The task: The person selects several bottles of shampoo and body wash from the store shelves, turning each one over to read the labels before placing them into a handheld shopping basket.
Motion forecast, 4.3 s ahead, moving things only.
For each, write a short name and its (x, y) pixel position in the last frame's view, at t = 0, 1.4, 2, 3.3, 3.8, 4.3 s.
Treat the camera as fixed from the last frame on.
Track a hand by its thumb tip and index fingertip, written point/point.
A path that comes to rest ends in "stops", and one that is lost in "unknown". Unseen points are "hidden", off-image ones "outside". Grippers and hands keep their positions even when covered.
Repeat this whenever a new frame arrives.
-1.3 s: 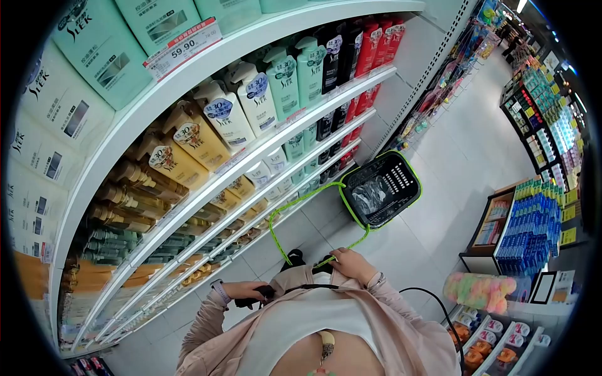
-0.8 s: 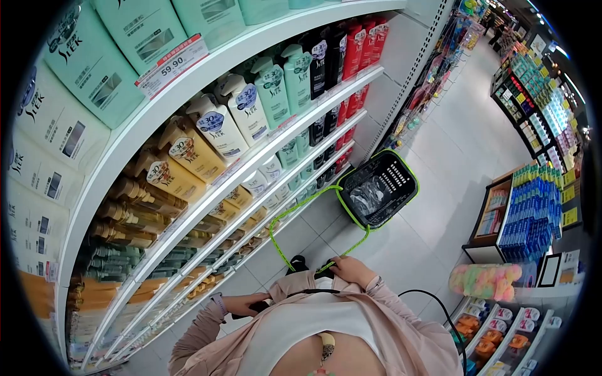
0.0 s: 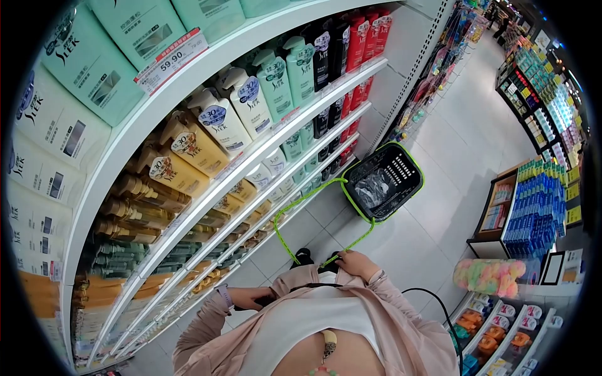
small black handheld device: (262, 301) (233, 264) (260, 290) hidden hidden hidden
left hand: (265, 312)/(277, 300) (241, 266)/(239, 254) (267, 296)/(265, 284) (279, 292)/(286, 292) (274, 243)/(280, 246) (284, 262)/(287, 259)
right hand: (338, 263)/(340, 256) (285, 303)/(285, 296) (286, 304)/(276, 296) (288, 301)/(285, 294) (283, 283)/(284, 282) (295, 282)/(300, 282)

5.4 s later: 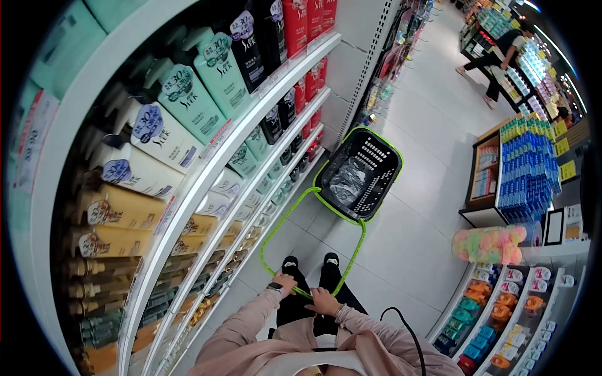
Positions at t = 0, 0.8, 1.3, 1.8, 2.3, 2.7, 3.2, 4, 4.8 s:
black shopping basket with green handle: (358, 174) (372, 174) (356, 178) (346, 180) (345, 179) (333, 195) (324, 205) (332, 194) (359, 184)
black pump shampoo bottle: (273, 34) (273, 34) (273, 34) (273, 34) (273, 34) (273, 34) (273, 34) (273, 34) (274, 22)
left hand: (294, 295)/(294, 288) (314, 264)/(315, 257) (275, 249)/(265, 235) (262, 255)/(244, 239) (255, 271)/(241, 257) (236, 297)/(223, 295) (232, 304)/(223, 309) (251, 287)/(240, 289) (291, 50)/(270, 34)
right hand: (307, 305)/(312, 291) (325, 273)/(329, 274) (281, 259)/(279, 260) (291, 260)/(291, 261) (314, 246)/(313, 250) (336, 226)/(334, 230) (350, 223)/(349, 226) (341, 238)/(340, 241) outside

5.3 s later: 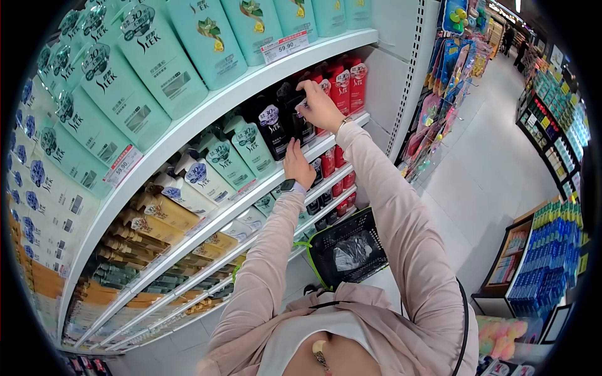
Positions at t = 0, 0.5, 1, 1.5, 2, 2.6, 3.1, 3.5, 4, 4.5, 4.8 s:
black pump shampoo bottle: (299, 118) (304, 125) (340, 240) (331, 240) (326, 228) (334, 205) (330, 208) (332, 211) (336, 229) (337, 264) (331, 271)
left hand: (306, 164)/(298, 140) (307, 164)/(289, 139) (341, 269)/(338, 251) (334, 283)/(328, 249) (328, 270)/(309, 239) (330, 257)/(308, 225) (330, 255)/(303, 223) (332, 259)/(307, 228) (336, 258)/(318, 236) (338, 269)/(333, 273) (336, 275)/(329, 272)
right hand: (299, 108)/(300, 88) (301, 128)/(303, 110) (336, 205)/(338, 203) (336, 221)/(325, 216) (335, 227)/(330, 219) (343, 217)/(321, 213) (342, 220)/(323, 216) (344, 225)/(326, 221) (332, 243)/(332, 231) (336, 260)/(336, 262) (332, 271)/(334, 273)

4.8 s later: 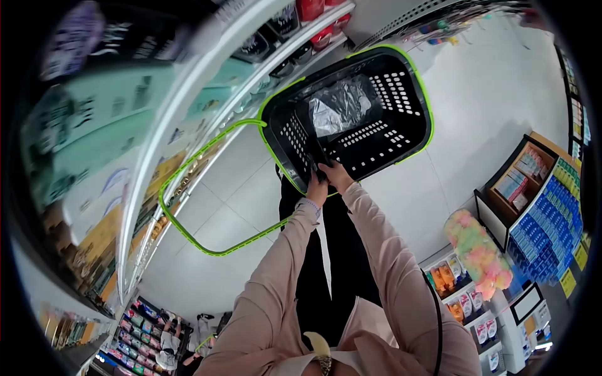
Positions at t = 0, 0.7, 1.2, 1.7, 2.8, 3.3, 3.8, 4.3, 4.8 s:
black pump shampoo bottle: (316, 153) (299, 142) (289, 132) stops
left hand: (326, 178)/(314, 168) (316, 165)/(314, 161) (310, 175)/(310, 169) (266, 217)/(265, 209) (255, 276)/(256, 268) (249, 278)/(249, 268) (200, 275)/(201, 265) (178, 264)/(182, 255) unknown
right hand: (318, 163)/(321, 163) (305, 159)/(312, 147) (305, 163)/(305, 166) (324, 186)/(323, 187) (265, 291)/(259, 279) (231, 299)/(228, 290) unknown

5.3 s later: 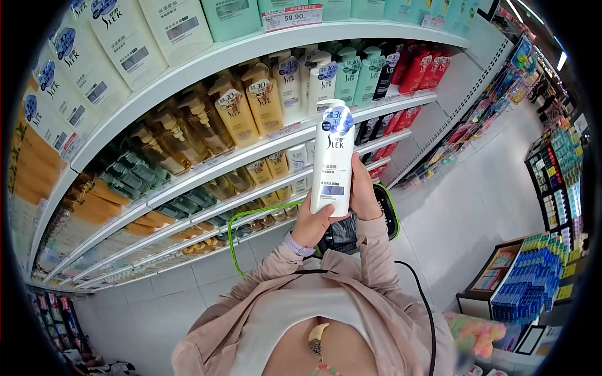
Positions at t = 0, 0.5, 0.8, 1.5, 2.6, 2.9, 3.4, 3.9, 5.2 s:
white pump shampoo bottle: (333, 162) (340, 168) (344, 165) (351, 167) (353, 167) (348, 168) (340, 209) (337, 250) (330, 245)
left hand: (332, 205)/(329, 182) (339, 211)/(338, 191) (346, 207)/(325, 179) (366, 226)/(328, 186) (372, 221)/(336, 187) (365, 212)/(338, 187) (352, 221)/(351, 220) (351, 239)/(349, 246) (337, 238)/(339, 241)
right hand: (358, 153)/(336, 151) (365, 162)/(344, 161) (362, 168)/(344, 160) (381, 164)/(345, 151) (387, 162)/(350, 152) (380, 166)/(353, 157) (352, 202)/(352, 198) (350, 234)/(350, 239) (340, 240)/(343, 239)

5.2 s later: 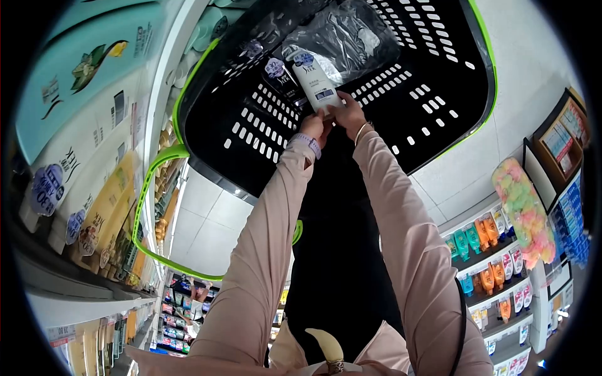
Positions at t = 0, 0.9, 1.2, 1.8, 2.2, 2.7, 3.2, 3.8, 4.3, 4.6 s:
black shopping basket with green handle: (334, 89) (334, 89) (334, 89) (332, 125) (240, 264) (249, 335) (270, 345) (229, 323) (203, 298) (201, 294)
white pump shampoo bottle: (315, 83) (344, 37) stops
left hand: (319, 108)/(327, 109) (331, 140)/(335, 134) (291, 205)/(291, 192) (249, 285)/(239, 270) (231, 301)/(230, 294) (249, 335)/(246, 329) (262, 339)/(259, 333) (224, 321)/(221, 316) (215, 312)/(213, 306) (216, 304)/(217, 301)
right hand: (328, 106)/(338, 93) (319, 133)/(317, 134) (307, 204)/(299, 188) (275, 308)/(278, 300) (243, 307)/(243, 295) (224, 332)/(228, 322) (247, 341)/(246, 332) (229, 340)/(231, 330) (229, 323)/(230, 315) (229, 331)/(234, 325)

